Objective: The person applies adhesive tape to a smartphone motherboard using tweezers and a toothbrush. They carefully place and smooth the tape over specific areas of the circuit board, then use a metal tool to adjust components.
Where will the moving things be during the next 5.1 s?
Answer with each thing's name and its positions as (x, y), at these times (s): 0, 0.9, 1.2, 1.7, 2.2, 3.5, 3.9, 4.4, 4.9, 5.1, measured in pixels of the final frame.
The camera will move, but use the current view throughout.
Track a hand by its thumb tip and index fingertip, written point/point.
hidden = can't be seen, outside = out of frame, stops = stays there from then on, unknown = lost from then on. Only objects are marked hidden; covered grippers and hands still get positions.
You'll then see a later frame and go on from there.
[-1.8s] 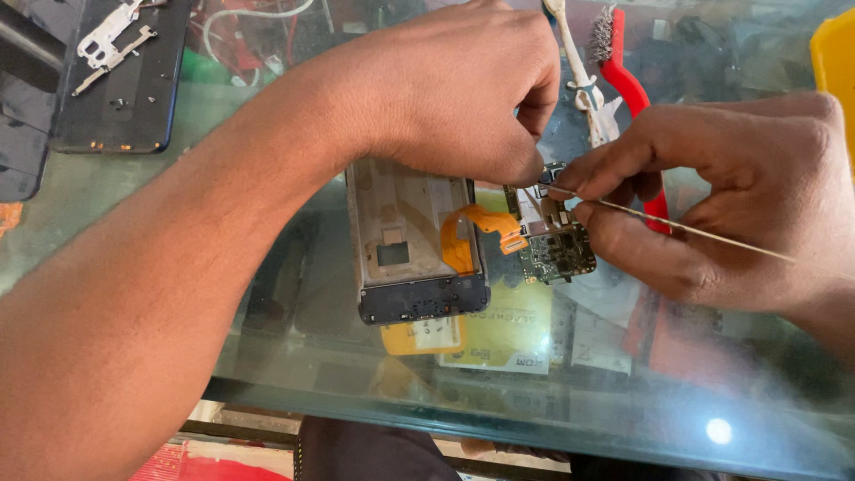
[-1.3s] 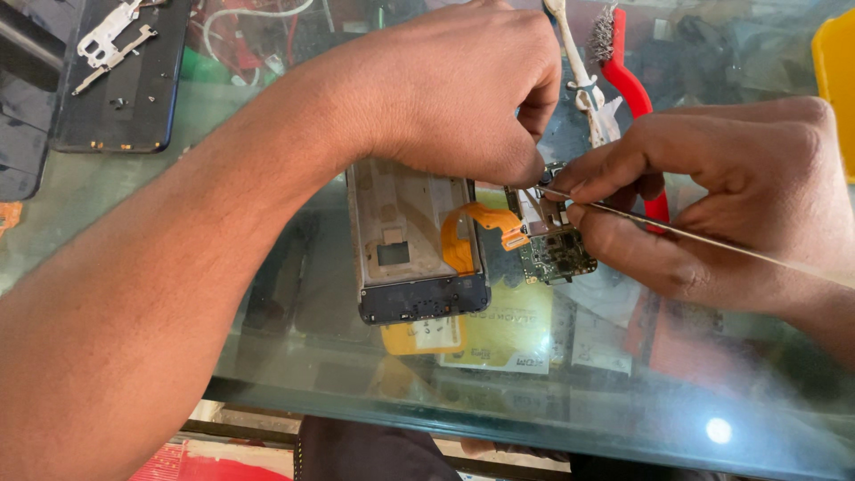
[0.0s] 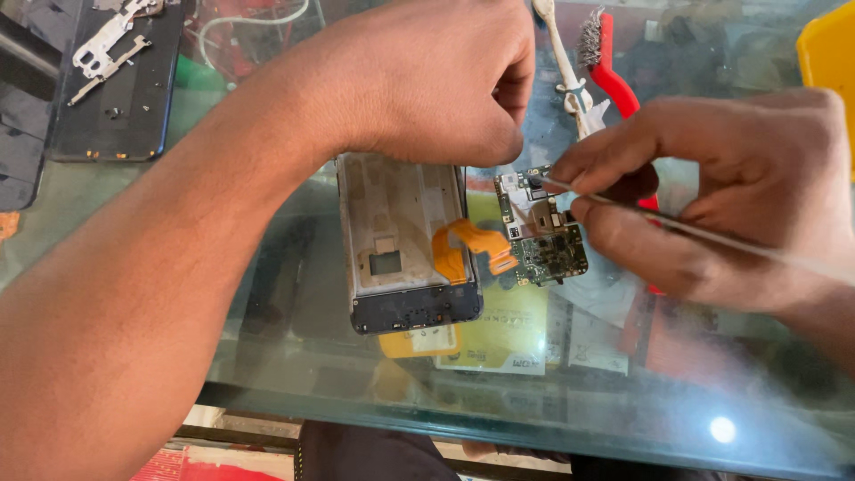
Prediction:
green smartphone motherboard: (541, 226) (539, 218) (551, 223) (598, 157) (610, 135) (601, 126) (602, 118) (604, 114) (611, 94) (608, 92)
metal tweezers: (701, 232) (654, 251) (737, 244) outside outside (835, 156) (839, 157) (834, 154) (839, 148) (831, 152)
small piece of translucent tape: (514, 179) (510, 163) (533, 163) (595, 79) (599, 67) (590, 56) (588, 47) (587, 50) (606, 15) (606, 10)
left hand: (486, 146)/(480, 138) (535, 107)/(535, 81) outside/(569, 48) (627, 106)/(631, 58) (592, 93)/(581, 94) (611, 71)/(552, 92) (596, 52)/(584, 82) (578, 56)/(591, 75) (612, 40)/(609, 47) (610, 32)/(602, 40)
right hand: (593, 198)/(594, 174) (556, 287)/(569, 177) (578, 194)/(696, 200) (657, 99)/(786, 91) (658, 87)/(771, 76) (640, 86)/(744, 110) (638, 78)/(744, 103) (639, 76)/(743, 104) (661, 55)/(753, 91) (659, 64)/(753, 93)

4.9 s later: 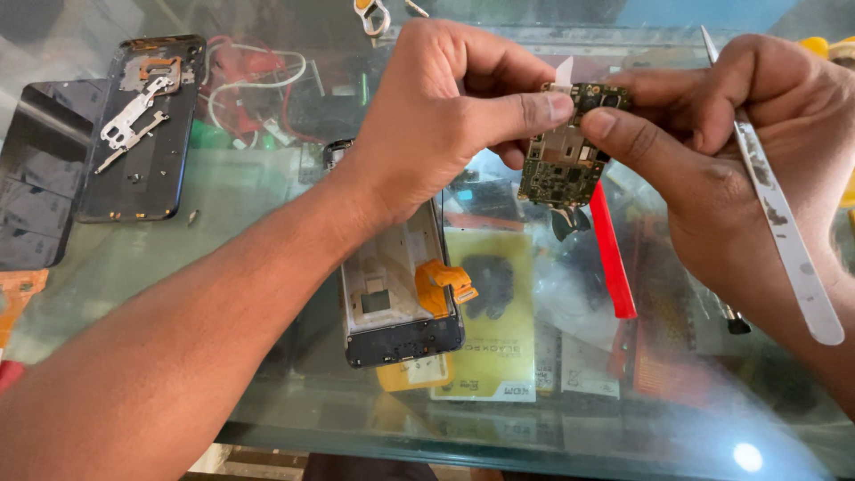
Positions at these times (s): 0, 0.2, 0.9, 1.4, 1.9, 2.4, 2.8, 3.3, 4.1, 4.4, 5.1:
green smartphone motherboard: (572, 144) (569, 143) (558, 171) (566, 146) (592, 96) (607, 57) (600, 57) (596, 62) (597, 73) (590, 81) (591, 74)
metal tweezers: (767, 187) (761, 190) (784, 186) (786, 173) (805, 147) (789, 153) (770, 161) (766, 167) (761, 177) (746, 187) (756, 171)
small piece of translucent tape: (562, 77) (563, 73) (589, 125) (589, 114) (600, 90) (584, 121) hidden hidden hidden hidden hidden
left hand: (566, 102)/(566, 105) (563, 96)/(560, 100) (579, 148)/(564, 143) (576, 143)/(568, 126) (586, 104)/(580, 96) (566, 146)/(559, 126) (550, 140)/(553, 133) (559, 137)/(547, 134) (547, 109)/(525, 54) (550, 137)/(527, 57) (555, 136)/(535, 51)
right hand: (610, 111)/(689, 140) (610, 118)/(689, 142) (619, 122)/(708, 126) (622, 112)/(716, 121) (674, 60)/(713, 106) (631, 112)/(722, 104) (615, 105)/(711, 107) (605, 113)/(702, 117) (604, 120)/(701, 128) (593, 121)/(685, 136) (606, 119)/(689, 125)

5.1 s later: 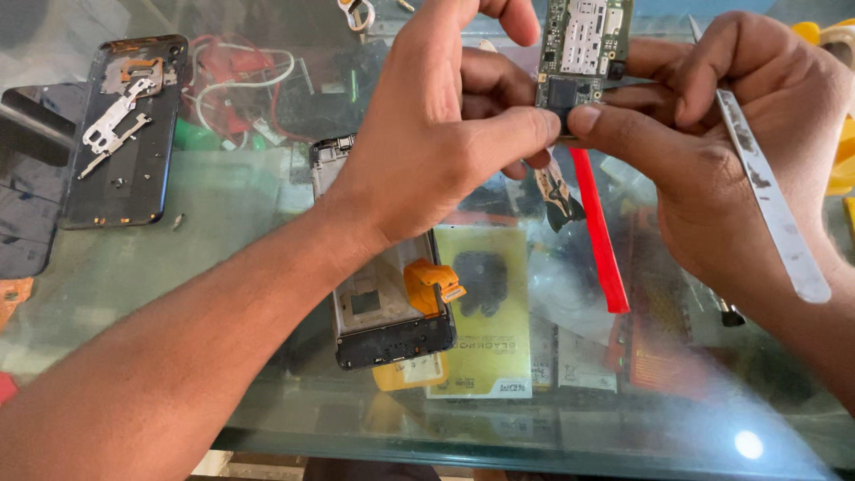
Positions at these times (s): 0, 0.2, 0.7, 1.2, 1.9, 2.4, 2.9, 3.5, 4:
green smartphone motherboard: (581, 64) (584, 61) (583, 103) (574, 132) (566, 139) (569, 133) (579, 119) (486, 128) (507, 153)
metal tweezers: (751, 160) (777, 153) (753, 152) (765, 172) (754, 185) (754, 182) (780, 164) (738, 155) (656, 177)
small piece of translucent tape: hidden hidden (554, 83) (547, 90) (535, 103) (541, 88) (547, 73) (473, 77) (492, 109)
left hand: (546, 129)/(523, 42) (553, 134)/(571, 91) (555, 110)/(543, 99) (544, 87)/(551, 96) (520, 62)/(521, 127) (540, 77)/(539, 105) (582, 113)/(587, 76) (503, 103)/(496, 96) (499, 145)/(501, 120)
right hand: (597, 110)/(681, 115) (606, 105)/(681, 103) (648, 82)/(665, 78) (609, 110)/(614, 95) (595, 115)/(604, 99) (600, 111)/(610, 95) (617, 83)/(623, 67) (608, 110)/(606, 90) (574, 163)/(624, 146)

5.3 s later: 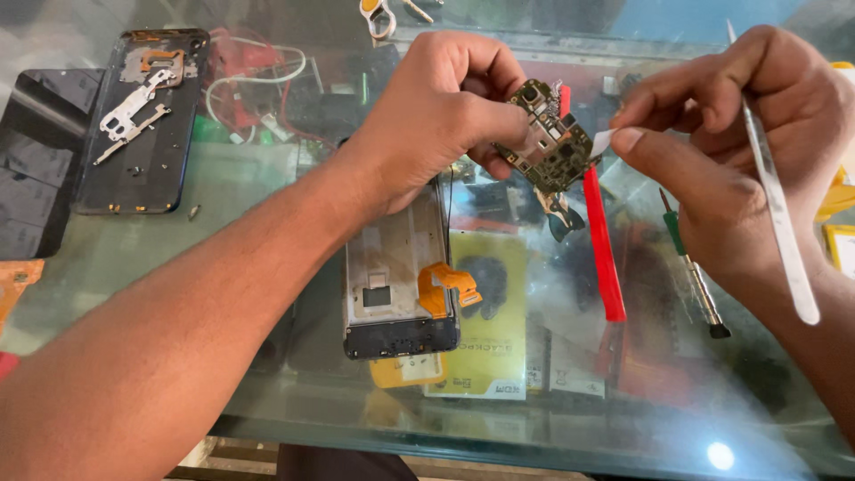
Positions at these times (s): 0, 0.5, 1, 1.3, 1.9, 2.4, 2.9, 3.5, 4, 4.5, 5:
green smartphone motherboard: (545, 138) (535, 105) (546, 104) (536, 114) (546, 133) (547, 135) (546, 139) (548, 143) (549, 143) (540, 137) (536, 136)
metal tweezers: (769, 176) (788, 176) (793, 167) (767, 187) (750, 182) (742, 182) (738, 180) (733, 181) (724, 181) (757, 178) (734, 177)
small piece of translucent tape: (603, 143) (612, 134) (602, 129) (582, 139) (572, 147) stops
left hand: (532, 133)/(524, 118) (512, 126)/(529, 65) (526, 99)/(531, 83) (539, 129)/(522, 97) (551, 145)/(527, 116) (552, 147)/(526, 116) (554, 151)/(528, 122) (556, 157)/(531, 123) (552, 164)/(524, 127) (550, 153)/(521, 113) (540, 153)/(524, 90)
right hand: (632, 136)/(712, 128) (646, 136)/(728, 129) (642, 132)/(714, 116) (617, 134)/(689, 107) (603, 144)/(681, 122) (599, 143)/(675, 126) (598, 144)/(677, 132) (594, 144)/(677, 131) (594, 148)/(674, 126) (621, 133)/(668, 116) (606, 139)/(661, 117)

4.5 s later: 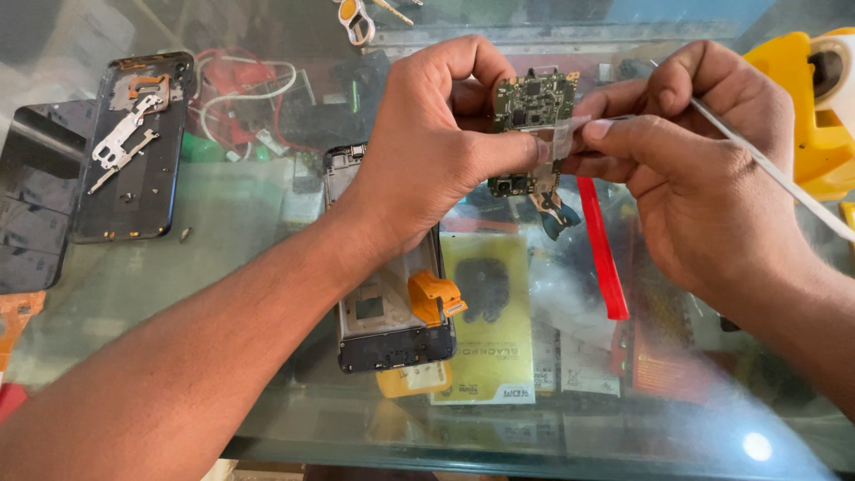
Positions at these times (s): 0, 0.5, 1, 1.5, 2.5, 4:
green smartphone motherboard: (530, 134) (526, 133) (525, 139) (517, 146) stops
metal tweezers: (761, 159) (737, 160) (731, 165) (726, 168) (750, 159) (717, 175)
small piece of translucent tape: (566, 136) (562, 137) (557, 139) (550, 154) (555, 142) (553, 133)
left hand: (542, 149)/(509, 111) (532, 150)/(511, 87) (545, 152)/(518, 86) (537, 151)/(505, 94) (541, 145)/(500, 77) (536, 129)/(491, 66)
right hand: (615, 123)/(662, 102) (600, 130)/(655, 103) (591, 136)/(659, 119) (583, 138)/(646, 116) (607, 140)/(660, 121) (578, 156)/(646, 124)

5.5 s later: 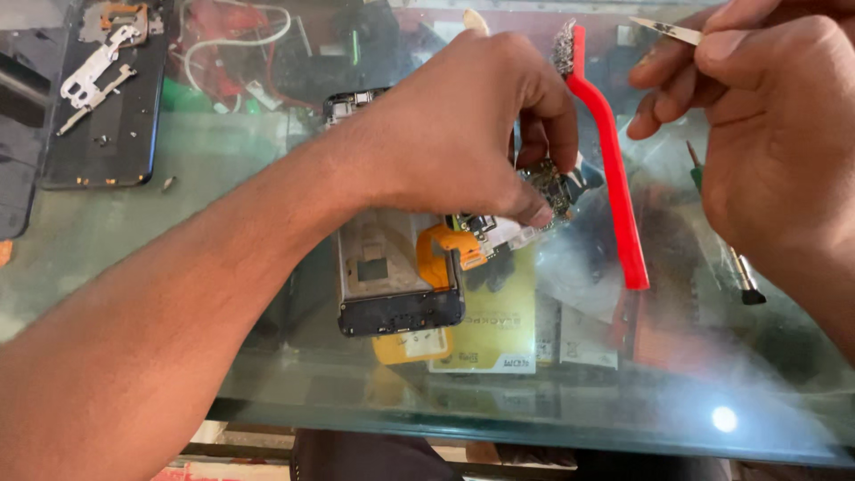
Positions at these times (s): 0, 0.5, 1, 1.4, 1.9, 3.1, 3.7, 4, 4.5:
green smartphone motherboard: (514, 211) (532, 203) (521, 220) (521, 220) (521, 220) (545, 259) (555, 271) (561, 275) (587, 279)
metal tweezers: (748, 53) (787, 235) (830, 435) (817, 331) outside (695, 394) (667, 437) (663, 447) (652, 452)
small piece of translucent tape: (529, 235) (547, 227) (531, 241) (531, 241) hidden (547, 278) (550, 289) hidden hidden
left hand: (546, 229)/(564, 170) (545, 221)/(544, 156) (401, 352)/(405, 254) (527, 407)/(502, 367) outside/(523, 442) (534, 270)/(551, 253) (520, 263)/(525, 250) (506, 272)/(524, 257) (550, 273)/(589, 210)
right hand: (739, 66)/(722, 72) (778, 103)/(758, 104) (759, 303)/(725, 293) (771, 259)/(719, 243) (799, 219)/(742, 214) (623, 320)/(638, 303) (628, 387)/(651, 395) (613, 409)/(643, 400) (595, 384)/(639, 387)

